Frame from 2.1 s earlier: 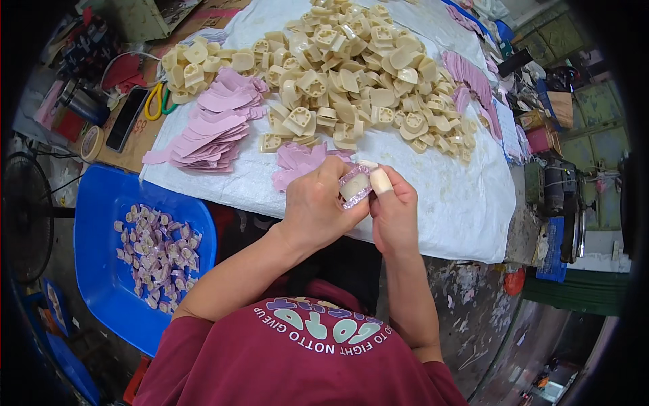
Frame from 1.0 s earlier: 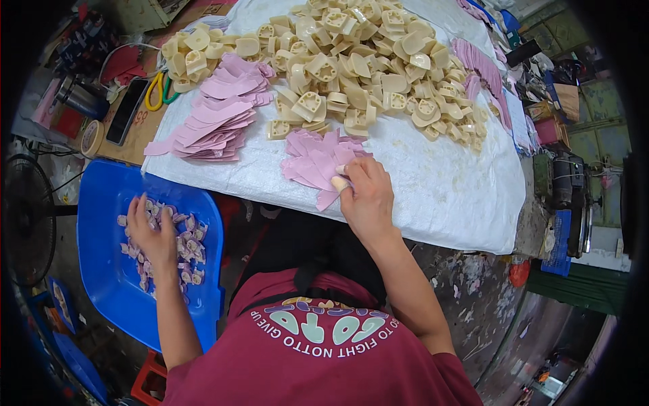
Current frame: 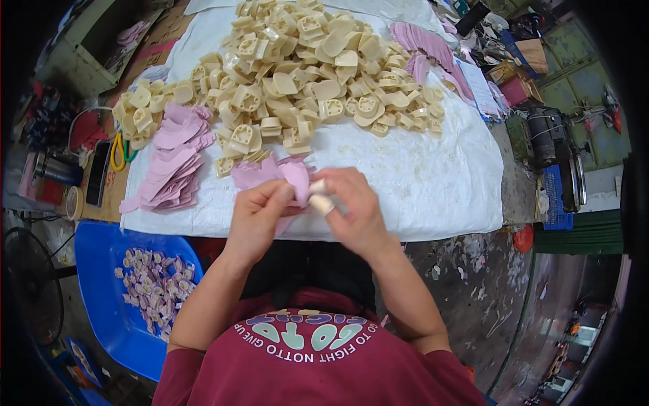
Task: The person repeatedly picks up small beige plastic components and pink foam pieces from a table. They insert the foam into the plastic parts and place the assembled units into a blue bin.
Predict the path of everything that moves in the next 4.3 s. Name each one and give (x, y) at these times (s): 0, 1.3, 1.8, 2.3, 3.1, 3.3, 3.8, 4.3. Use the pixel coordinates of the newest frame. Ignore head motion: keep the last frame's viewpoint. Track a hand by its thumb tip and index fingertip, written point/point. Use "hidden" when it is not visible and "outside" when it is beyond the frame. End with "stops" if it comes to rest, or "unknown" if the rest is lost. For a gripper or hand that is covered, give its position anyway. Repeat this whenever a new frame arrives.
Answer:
pink foam strip: (297, 183) (324, 169) (379, 215) (423, 236) (302, 242) (249, 255) (269, 248) (287, 248)
beige plastic component: hidden (329, 202) (396, 238) (434, 250) (313, 234) (259, 244) (283, 237) (300, 228)
left hand: (293, 193)/(299, 182) (304, 162)/(322, 150) (371, 207)/(384, 194) (422, 238)/(434, 221) (284, 232)/(299, 224) (249, 245)/(250, 244) (254, 244)/(270, 237) (285, 228)/(285, 224)
right hand: (331, 190)/(327, 181) (338, 218)/(339, 192) (404, 244)/(421, 241) (433, 257)/(451, 253) (334, 244)/(335, 238) (275, 248)/(273, 242) (281, 248)/(289, 239) (294, 239)/(304, 232)

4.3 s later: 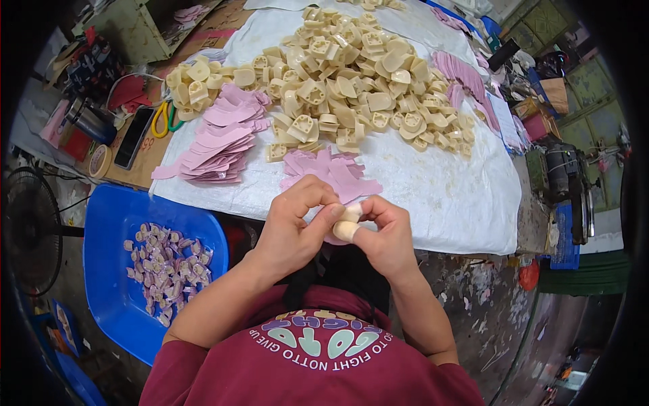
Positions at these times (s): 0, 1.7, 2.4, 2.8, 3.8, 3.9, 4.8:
pink foam strip: (333, 233) (366, 219) (358, 211) (349, 223) (352, 201) (353, 187) (319, 177)
beige plastic component: (348, 215) (342, 223) (346, 213) (338, 211) (362, 206) (362, 194) (326, 180)
left hand: (335, 212)/(335, 208) (330, 239)/(334, 228) (334, 225)/(343, 219) (336, 222)/(340, 215) (345, 218)/(336, 190) (341, 199)/(355, 197) (315, 179)/(312, 141)
right hand: (339, 225)/(348, 222) (374, 228)/(360, 209) (359, 220)/(349, 203) (361, 223)/(351, 205) (368, 206)/(366, 200) (363, 205)/(368, 199) (328, 204)/(324, 168)

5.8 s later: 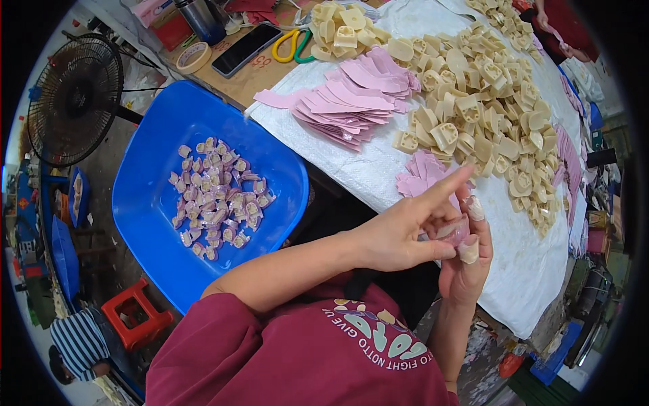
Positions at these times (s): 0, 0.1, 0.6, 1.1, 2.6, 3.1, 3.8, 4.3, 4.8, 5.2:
pink foam strip: (455, 231) (443, 242) (434, 258) (443, 218) hidden hidden hidden hidden hidden hidden
beige plastic component: (449, 233) (452, 238) (440, 252) (438, 228) hidden hidden hidden hidden hidden hidden
pink foam strip: hidden hidden hidden hidden (430, 213) (453, 209) (456, 178) (527, 218) (476, 190) (466, 209)
beige plastic component: hidden hidden hidden hidden hidden hidden hidden (512, 257) (459, 231) (466, 236)
left hand: (452, 257)/(470, 170) (441, 252)/(482, 200) (424, 257)/(444, 230) (438, 237)/(439, 212) (429, 225)/(449, 193) (456, 216)/(462, 206) (448, 164)/(456, 160) (529, 215)/(527, 217) (479, 181)/(482, 175) (463, 190)/(475, 190)
right hand: (475, 234)/(466, 202) (479, 234)/(463, 216) (453, 249)/(450, 236) (470, 217)/(451, 204) (442, 225)/(447, 219) (467, 230)/(482, 218) (506, 214)/(518, 209) (505, 255)/(518, 249) (449, 242)/(471, 224) (467, 244)/(487, 242)

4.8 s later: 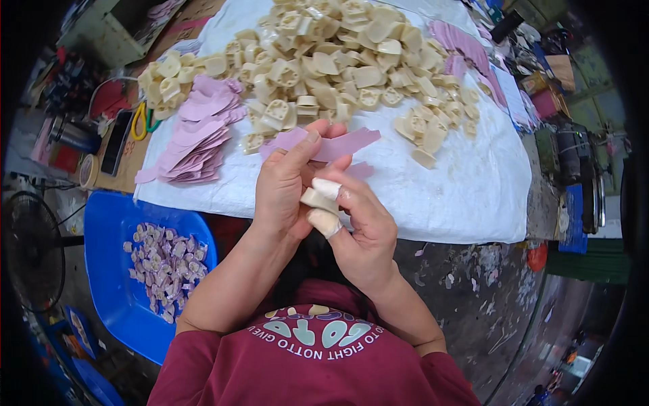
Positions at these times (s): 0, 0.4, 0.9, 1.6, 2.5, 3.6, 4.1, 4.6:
pink foam strip: (322, 145) (302, 176) (308, 181) (310, 202) (313, 209) (348, 212) (334, 204) (329, 221)
beige plastic component: (318, 199) (321, 202) (335, 206) (328, 194) (328, 201) (330, 214) (320, 198) (330, 212)
left hand: (313, 137)/(327, 125) (276, 165)/(311, 149) (286, 167)/(326, 153) (306, 198)/(319, 187) (313, 201)/(318, 191) (315, 231)/(322, 216) (315, 210)/(318, 202) (330, 217)/(324, 210)
right hand: (318, 214)/(324, 185) (333, 207)/(344, 195) (345, 213)/(353, 200) (350, 212)/(350, 200) (321, 213)/(331, 204) (361, 222)/(348, 199) (335, 217)/(338, 197) (339, 221)/(339, 208)

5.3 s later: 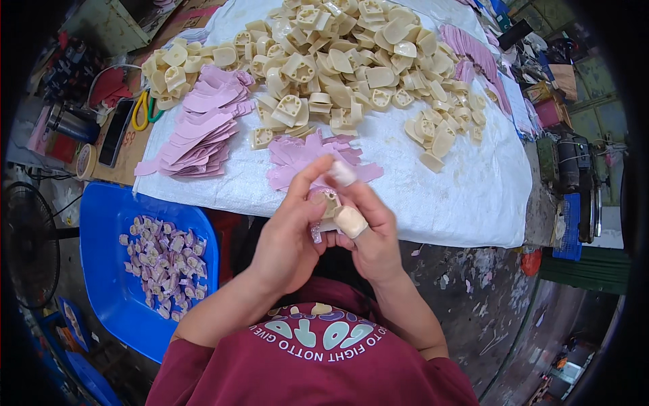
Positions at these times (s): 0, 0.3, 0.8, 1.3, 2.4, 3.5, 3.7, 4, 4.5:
pink foam strip: (320, 198) (320, 198) (319, 199) (325, 205) (336, 210) (323, 197) (333, 193) (332, 191) (284, 247)
beige plastic component: (330, 206) (323, 222) (316, 207) (340, 211) (337, 222) (329, 205) (336, 202) (328, 202) (288, 244)
left hand: (316, 193)/(333, 164) (311, 188)/(311, 148) (312, 179)/(313, 146) (326, 217)/(318, 152) (328, 233)/(329, 203) (335, 216)/(327, 198) (326, 211)/(324, 204) (315, 202)/(315, 202) (269, 200)/(313, 221)
right hand: (344, 212)/(338, 177) (333, 213)/(316, 182) (317, 218)/(316, 181) (335, 221)/(331, 175) (352, 210)/(342, 199) (342, 203)/(331, 183) (351, 202)/(340, 175) (347, 207)/(339, 198) (287, 245)/(281, 243)

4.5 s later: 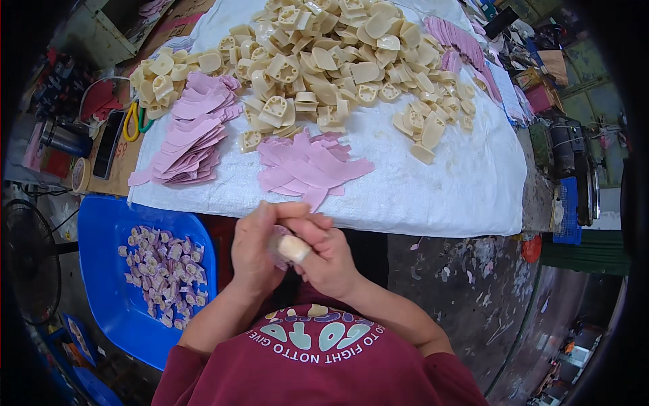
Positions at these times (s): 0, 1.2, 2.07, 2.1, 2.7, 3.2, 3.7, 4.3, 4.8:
pink foam strip: hidden (364, 180) (319, 151) (317, 150) (337, 202) (352, 242) (352, 242) (316, 217) (320, 206)
beige plastic component: (422, 153) (422, 153) (422, 151) (419, 148) (414, 185) (369, 261) (360, 272) (379, 253) (348, 228)
left hand: (261, 201)/(306, 219) (346, 203)/(356, 187) (291, 155)/(306, 137) (288, 155)/(303, 136) (262, 125)/(300, 120) (281, 257)/(291, 255) (324, 257)/(326, 275) (302, 220)/(318, 210) (298, 192)/(321, 182)
right hand: (282, 245)/(276, 243) (388, 193)/(382, 180) (416, 154)/(423, 136) (414, 151)/(420, 133) (418, 193)/(422, 173) (366, 269)/(368, 254) (360, 275)/(360, 262) (371, 262)/(371, 235) (354, 235)/(363, 216)

